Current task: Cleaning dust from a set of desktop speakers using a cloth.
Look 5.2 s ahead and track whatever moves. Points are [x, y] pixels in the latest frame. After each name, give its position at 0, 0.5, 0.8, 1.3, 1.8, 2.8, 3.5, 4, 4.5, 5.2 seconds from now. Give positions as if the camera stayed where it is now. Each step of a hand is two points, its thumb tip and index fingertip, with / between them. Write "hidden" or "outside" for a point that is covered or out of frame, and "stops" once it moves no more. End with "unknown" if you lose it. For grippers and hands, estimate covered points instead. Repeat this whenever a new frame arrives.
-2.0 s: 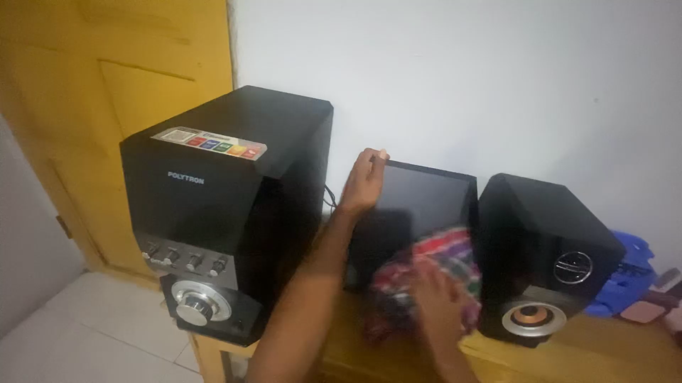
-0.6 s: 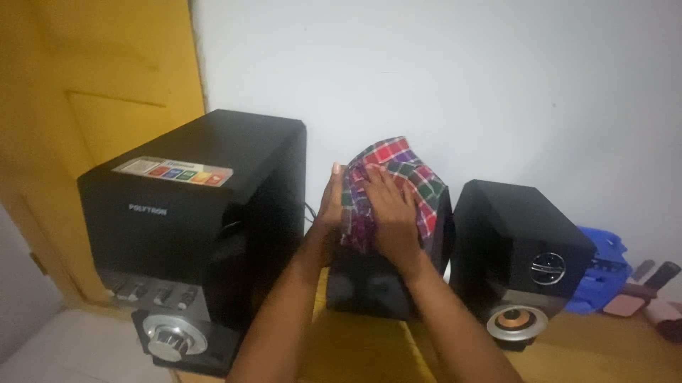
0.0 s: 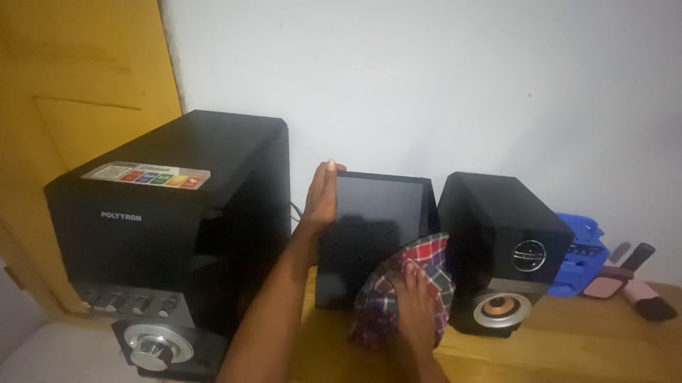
plaid cloth: [403, 289] [409, 222] [403, 284] [403, 238] [406, 214] [408, 188] [409, 206] [387, 201] [360, 234] [420, 197]
small black speaker: [373, 243] [374, 245] [375, 243] [372, 238] [371, 244] [372, 242] [378, 250] [376, 258] [394, 264] [382, 275]
left hand: [327, 160]/[344, 171] [327, 162]/[344, 171] [328, 164]/[343, 171] [328, 160]/[343, 166] [328, 161]/[340, 173] [330, 163]/[341, 170] [324, 168]/[345, 176] [340, 194]/[336, 176] [363, 229]/[352, 198] [326, 222]/[341, 219]
right hand: [408, 304]/[400, 285] [400, 239]/[407, 199] [408, 295]/[399, 272] [387, 261]/[403, 212] [401, 234]/[408, 187] [396, 194]/[413, 159] [401, 232]/[403, 184] [371, 211]/[374, 176] [328, 252]/[344, 206] [408, 212]/[412, 213]

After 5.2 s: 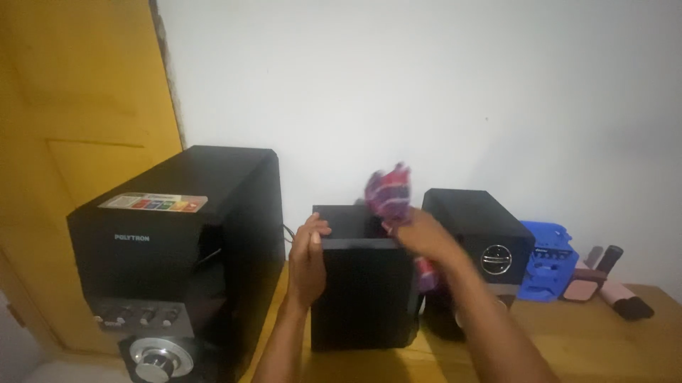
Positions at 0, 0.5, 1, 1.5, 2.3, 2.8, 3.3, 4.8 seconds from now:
plaid cloth: [394, 207] [349, 202] [399, 205] [387, 195] [435, 262] [373, 310] [429, 261] [336, 342]
small black speaker: [364, 279] [365, 272] [370, 286] [368, 271] [356, 279] [355, 271] [351, 285] [351, 268]
left hand: [312, 233]/[326, 231] [320, 236]/[321, 231] [308, 233]/[321, 225] [329, 236]/[295, 230] [310, 220]/[299, 201] [336, 235]/[322, 208] [336, 247]/[306, 216] [326, 240]/[334, 239]
right hand: [384, 221]/[390, 222] [351, 215]/[349, 205] [395, 214]/[396, 231] [392, 212]/[390, 211] [414, 257]/[405, 256] [369, 325]/[363, 298] [416, 258]/[399, 259] [337, 343]/[347, 321]

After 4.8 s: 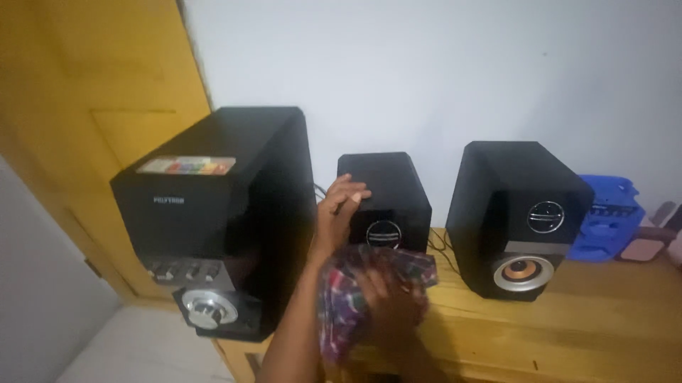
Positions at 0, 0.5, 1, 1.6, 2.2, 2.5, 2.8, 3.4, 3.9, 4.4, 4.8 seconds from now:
plaid cloth: [368, 293] [418, 255] [418, 237] [377, 307] [416, 309] [412, 315] [416, 305] [372, 305] [379, 335] [440, 290] [436, 295]
small black speaker: [384, 223] [383, 224] [387, 223] [389, 224] [391, 229] [387, 229] [387, 231] [389, 228] [392, 234] [390, 237] [390, 232]
right hand: [369, 293]/[379, 274] [398, 265]/[429, 225] [402, 248]/[427, 213] [384, 303]/[381, 289] [430, 302]/[414, 290] [432, 317]/[409, 308] [420, 325]/[405, 316] [355, 322]/[371, 291] [376, 374]/[381, 358] [443, 294]/[435, 274] [429, 236]/[428, 221]

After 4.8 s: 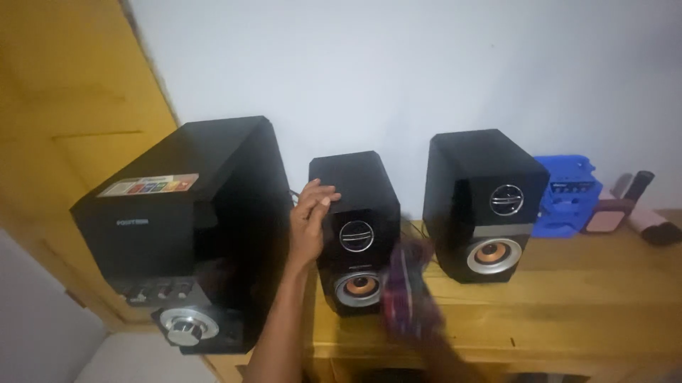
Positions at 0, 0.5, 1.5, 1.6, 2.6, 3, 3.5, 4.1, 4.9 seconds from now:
plaid cloth: [410, 289] [418, 230] [405, 218] [405, 194] [335, 162] [373, 172] [371, 194] [330, 192] [323, 198]
small black speaker: [355, 232] [358, 229] [355, 232] [355, 231] [350, 241] [355, 243] [351, 265] [346, 263] [347, 253]
left hand: [326, 201]/[336, 198] [327, 199]/[338, 196] [317, 203]/[328, 197] [316, 202]/[328, 197] [321, 198]/[260, 169] [329, 203]/[293, 171] [325, 174]/[332, 172] [291, 188]/[289, 172] [299, 206]/[302, 193]
right hand: [398, 233]/[397, 217] [406, 237]/[395, 229] [398, 208]/[386, 210] [397, 187]/[385, 192] [326, 183]/[335, 190] [396, 164]/[391, 174] [363, 183]/[371, 116] [350, 202]/[329, 173] [338, 208]/[326, 200]

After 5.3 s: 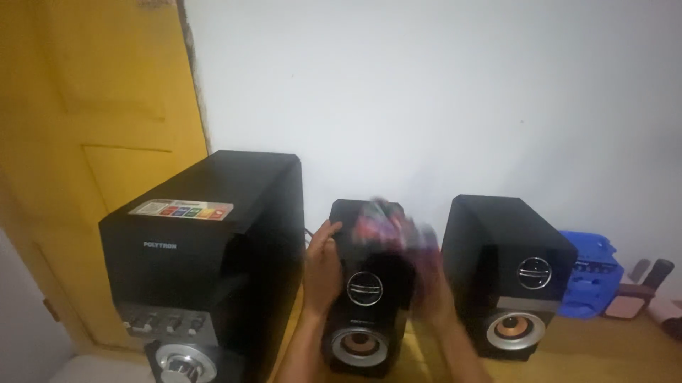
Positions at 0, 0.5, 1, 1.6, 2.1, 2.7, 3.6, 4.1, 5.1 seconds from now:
plaid cloth: [392, 234] [417, 208] [422, 211] [403, 247] [384, 272] [366, 311] [360, 282] [371, 280] [369, 285]
small black speaker: [368, 285] [367, 273] [367, 268] [372, 276] [372, 275] [370, 268] [373, 276] stops
left hand: [328, 237]/[338, 224] [325, 228]/[336, 217] [325, 226]/[338, 215] [328, 232]/[342, 222] [329, 235]/[340, 227] [327, 232]/[342, 226] [329, 230]/[344, 226] [332, 232]/[348, 234] [316, 235]/[341, 225]
right hand: [428, 250]/[410, 231] [412, 226]/[399, 221] [419, 210]/[390, 213] [393, 265]/[400, 243] [389, 296]/[406, 264] [362, 321]/[360, 309] [358, 313]/[363, 280] [380, 314]/[385, 281] [377, 293]/[378, 267]

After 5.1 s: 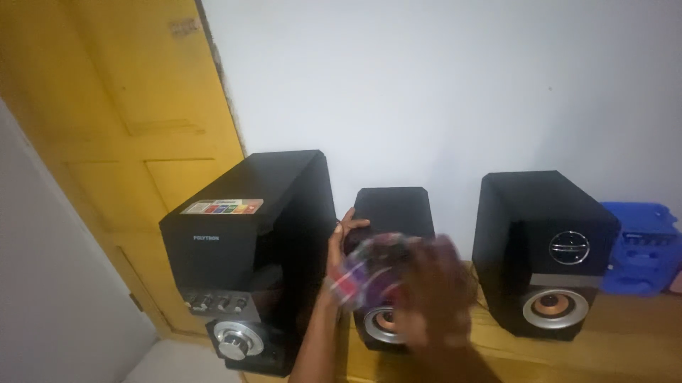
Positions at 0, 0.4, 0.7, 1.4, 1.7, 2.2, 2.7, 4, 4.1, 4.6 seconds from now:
plaid cloth: [386, 271] [405, 235] [395, 252] [389, 289] [386, 288] [383, 304] [393, 340] [303, 186] [325, 183] [313, 179]
left hand: [336, 226]/[362, 216] [405, 317]/[369, 282] [419, 268]/[386, 226] [375, 289]/[355, 263] [425, 296]/[377, 265] [367, 283]/[343, 267] [365, 338]/[351, 326] [244, 190]/[232, 174] [246, 195]/[237, 189] [244, 199]/[242, 190]
right hand: [395, 280]/[393, 254] [415, 258]/[417, 227] [439, 228]/[432, 215] [375, 220]/[368, 210] [381, 227]/[372, 212] [380, 226]/[376, 211] [381, 230]/[376, 214] [271, 216]/[270, 186] [292, 183]/[288, 165] [294, 184]/[301, 159]

